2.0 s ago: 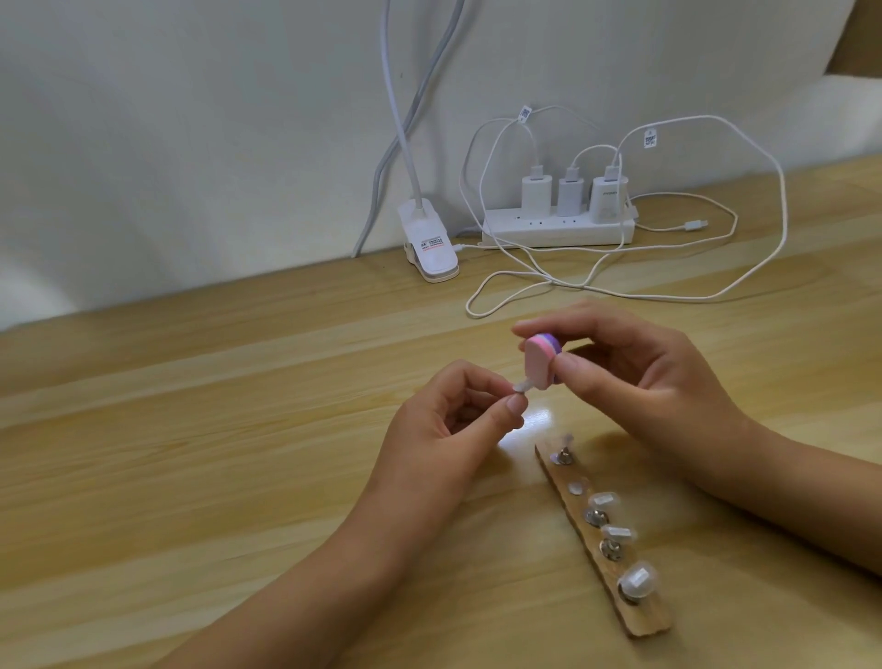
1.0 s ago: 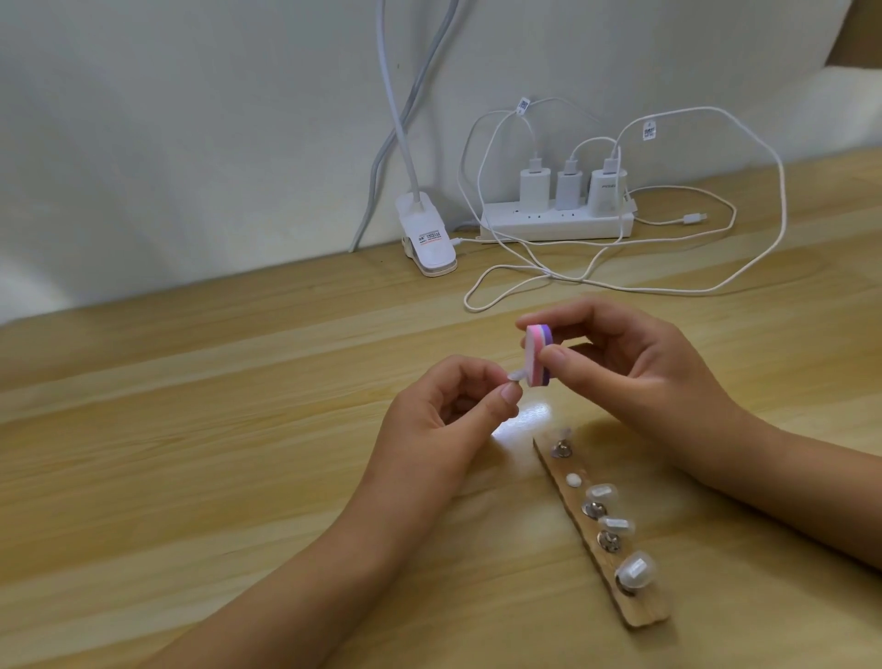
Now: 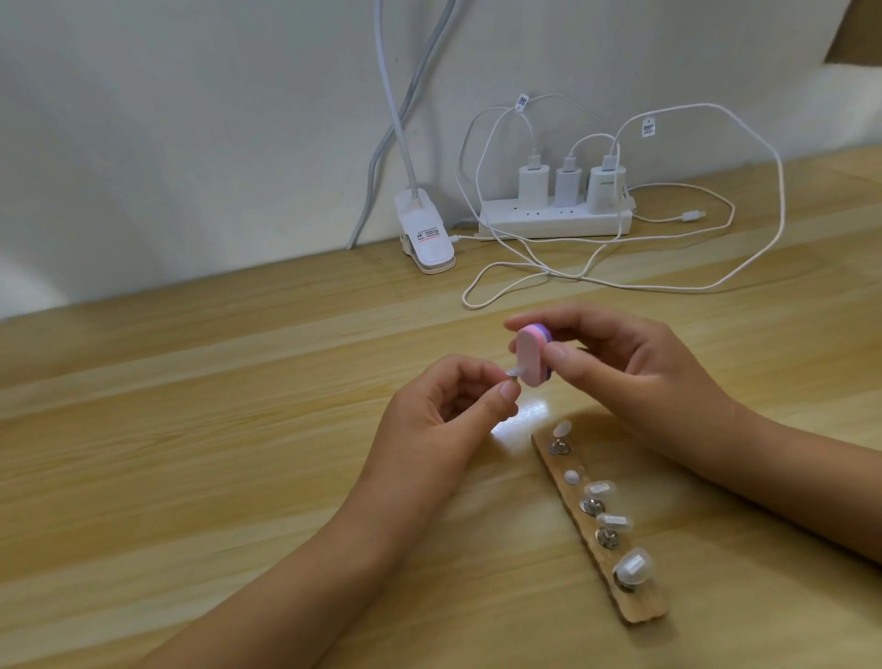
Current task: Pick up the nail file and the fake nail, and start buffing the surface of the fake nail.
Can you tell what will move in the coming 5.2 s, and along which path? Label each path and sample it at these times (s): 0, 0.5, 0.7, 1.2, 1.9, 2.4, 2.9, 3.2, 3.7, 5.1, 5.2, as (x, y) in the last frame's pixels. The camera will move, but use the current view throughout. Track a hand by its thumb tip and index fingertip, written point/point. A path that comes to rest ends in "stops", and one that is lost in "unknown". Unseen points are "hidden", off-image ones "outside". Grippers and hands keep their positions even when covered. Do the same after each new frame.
pink and purple nail buffer: (533, 355) (527, 370) (528, 373) (537, 355) (527, 357) (529, 360) (532, 353) (530, 359) (526, 369) (522, 380) (528, 355)
clear fake nail on metal stand: (513, 374) (521, 377) (523, 379) (522, 378) (530, 383) (516, 373) (516, 374) (517, 376) (517, 374) (508, 370) (508, 368)
left hand: (519, 388)/(517, 383) (524, 393)/(518, 390) (527, 396)/(519, 393) (527, 395)/(521, 396) (525, 397)/(514, 404) (519, 388)/(516, 384) (520, 388)/(518, 390) (520, 388)/(518, 390) (520, 391)/(515, 393) (514, 383)/(510, 381) (515, 390)/(512, 380)
right hand: (539, 351)/(508, 328) (537, 358)/(502, 337) (538, 357)/(503, 341) (547, 346)/(510, 327) (525, 357)/(500, 340) (537, 350)/(510, 324) (540, 348)/(510, 323) (542, 354)/(507, 329) (531, 355)/(505, 334) (537, 367)/(499, 347) (539, 352)/(508, 329)

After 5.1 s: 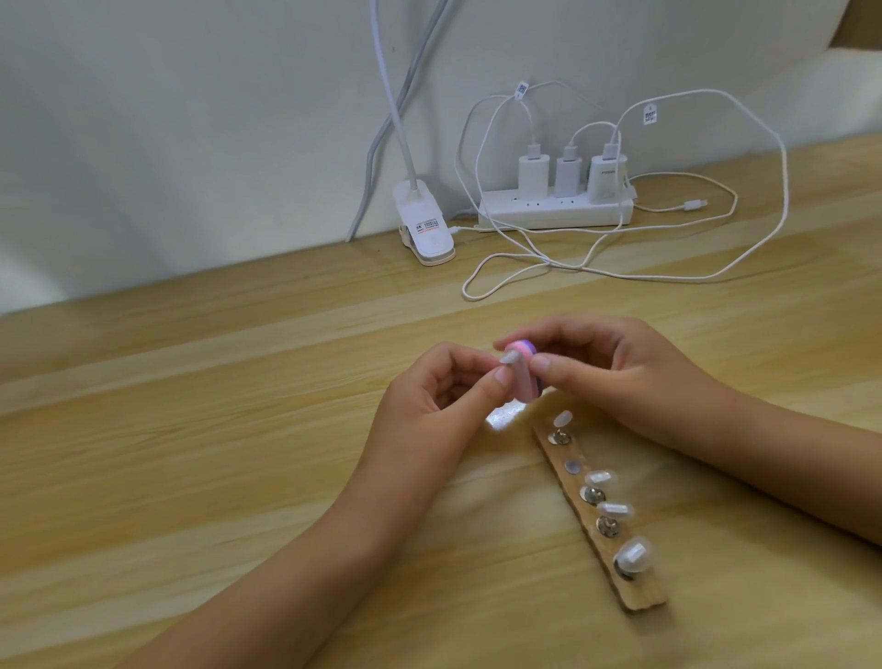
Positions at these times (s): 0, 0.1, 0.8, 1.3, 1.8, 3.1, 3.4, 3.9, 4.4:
pink and purple nail buffer: (522, 370) (528, 345) (538, 333) (537, 340) (531, 354) (524, 354) (522, 364) (518, 357) (527, 344)
left hand: (514, 373)/(510, 372) (515, 380)/(512, 370) (516, 377)/(511, 375) (516, 381)/(512, 383) (517, 387)/(512, 391) (514, 385)/(516, 392) (513, 380)/(518, 388) (508, 379)/(510, 390) (510, 375)/(507, 378)
right hand: (537, 357)/(499, 337) (539, 342)/(508, 319) (550, 332)/(520, 303) (547, 339)/(516, 312) (546, 343)/(511, 319) (528, 367)/(497, 326) (526, 370)/(492, 333) (525, 370)/(493, 338) (544, 338)/(512, 305)

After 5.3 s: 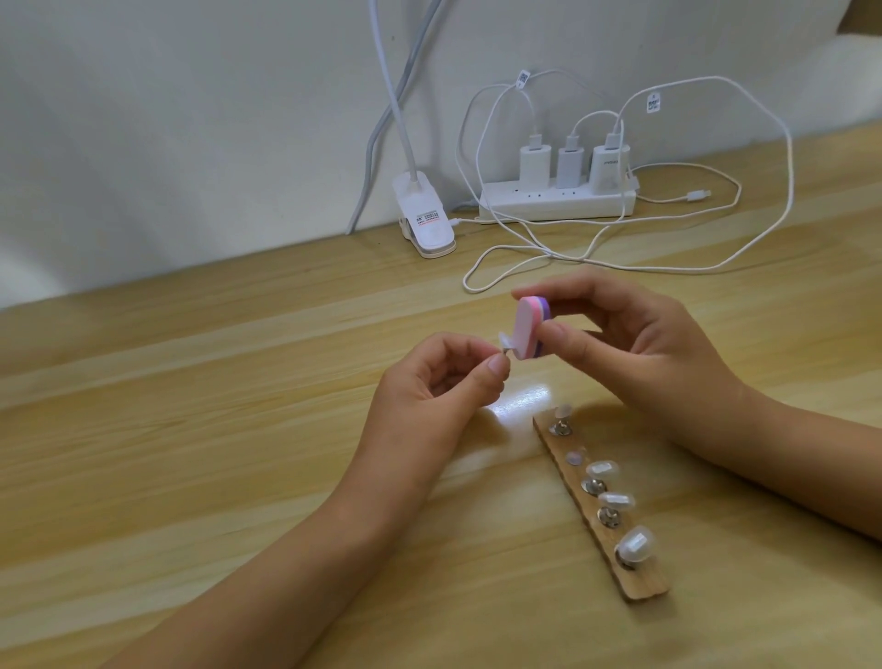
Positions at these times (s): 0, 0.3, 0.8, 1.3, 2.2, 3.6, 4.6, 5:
pink and purple nail buffer: (531, 327) (526, 339) (526, 338) (529, 329) (527, 327) (534, 320) (518, 345) (518, 343)
clear fake nail on metal stand: (504, 343) (509, 345) (519, 354) (521, 355) (512, 348) (515, 347) (503, 352) (505, 353)
left hand: (507, 362)/(505, 360) (510, 364)/(508, 362) (516, 370)/(519, 368) (520, 373)/(527, 371) (516, 363)/(515, 362) (517, 364)/(514, 361) (504, 362)/(509, 364) (505, 363)/(509, 366)
right hand: (541, 339)/(515, 304) (538, 335)/(515, 304) (537, 337)/(506, 310) (540, 331)/(503, 307) (541, 331)/(504, 305) (546, 326)/(519, 288) (524, 360)/(502, 324) (519, 356)/(502, 324)

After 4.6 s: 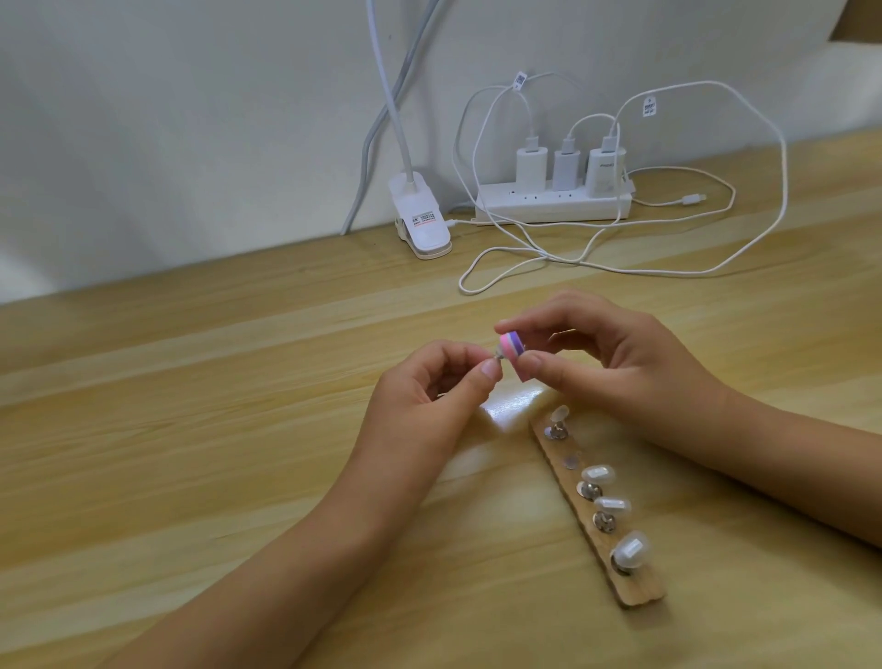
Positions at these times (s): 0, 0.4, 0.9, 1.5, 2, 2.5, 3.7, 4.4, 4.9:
pink and purple nail buffer: (514, 348) (514, 346) (537, 317) (534, 323) (533, 326) (534, 326) (534, 329) (526, 336) (525, 335)
clear fake nail on metal stand: (499, 355) (500, 356) (503, 354) (590, 453) (584, 446) (560, 421) (575, 447) stops
clear fake nail on metal stand: (595, 477) (595, 477) (595, 477) (595, 477) (599, 474) (568, 439) (510, 355) (511, 364) (504, 356)
cardboard strip with nail stands: (595, 506) (595, 506) (595, 506) (595, 506) (595, 506) (576, 486) (588, 501) stops
left hand: (500, 365)/(505, 367) (501, 366)/(504, 369) (520, 373)/(514, 366) (581, 456)/(579, 448) (607, 493)/(589, 487) (588, 462)/(565, 463) (519, 374)/(515, 374) (520, 376)/(516, 378) (513, 370)/(511, 370)
right hand: (520, 363)/(498, 326) (515, 359)/(498, 326) (544, 309)/(522, 296) (541, 313)/(518, 301) (535, 317)/(518, 304) (537, 313)/(519, 302) (540, 325)/(518, 290) (541, 331)/(510, 304) (539, 335)/(510, 309)

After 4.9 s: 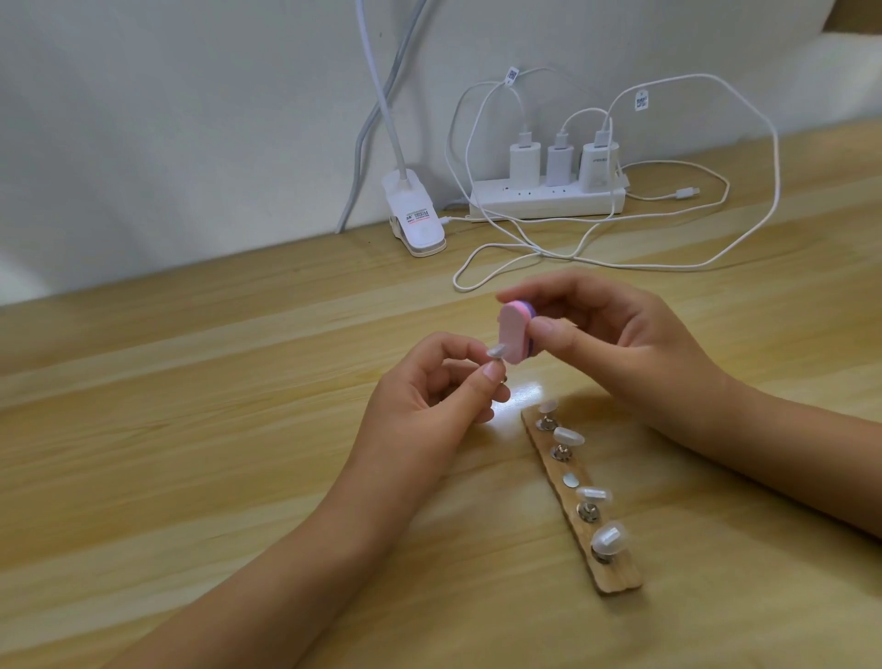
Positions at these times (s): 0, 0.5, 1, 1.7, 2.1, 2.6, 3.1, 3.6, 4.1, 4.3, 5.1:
right hand: (530, 331)/(502, 305) (523, 336)/(499, 311) (521, 338)/(498, 310) (527, 337)/(492, 313) (526, 337)/(493, 313) (525, 336)/(513, 318) (531, 322)/(533, 301) (512, 349)/(495, 326) (510, 354)/(496, 330) (512, 348)/(494, 320) (502, 364)/(491, 339)

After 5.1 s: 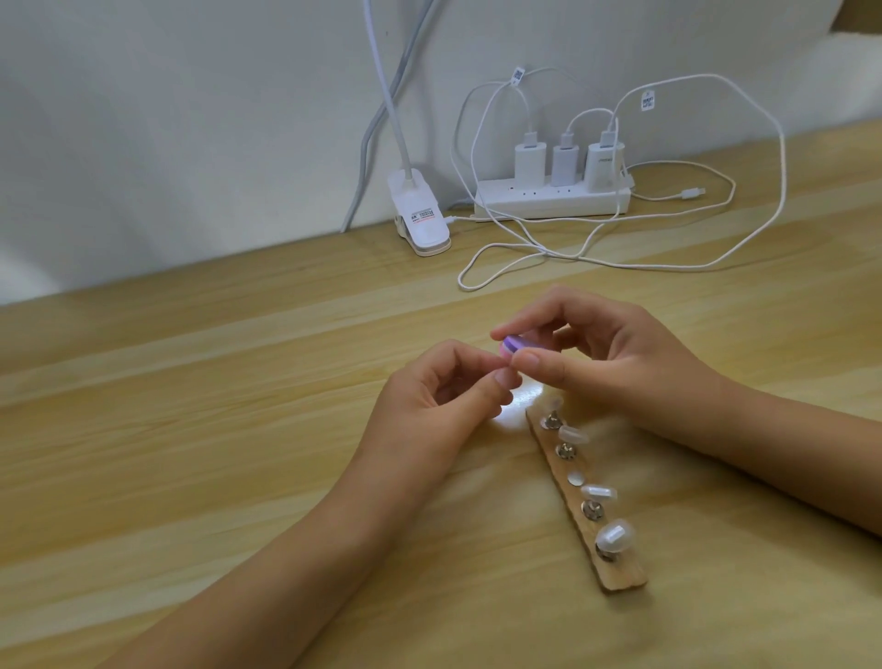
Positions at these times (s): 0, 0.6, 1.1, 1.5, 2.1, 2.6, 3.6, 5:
pink and purple nail buffer: (517, 346) (525, 343) (523, 336) (527, 332) (525, 339) (522, 361) (520, 338) (512, 338)
left hand: (517, 376)/(516, 379) (514, 372)/(510, 372) (515, 370)/(505, 372) (511, 371)/(506, 376) (510, 368)/(507, 374) (508, 373)/(507, 375) (505, 362)/(506, 366) (511, 373)/(503, 373)
right hand: (508, 362)/(497, 338) (520, 343)/(505, 321) (532, 335)/(519, 310) (531, 330)/(525, 302) (532, 334)/(527, 321) (523, 350)/(516, 338) (523, 342)/(524, 318) (521, 346)/(497, 311)

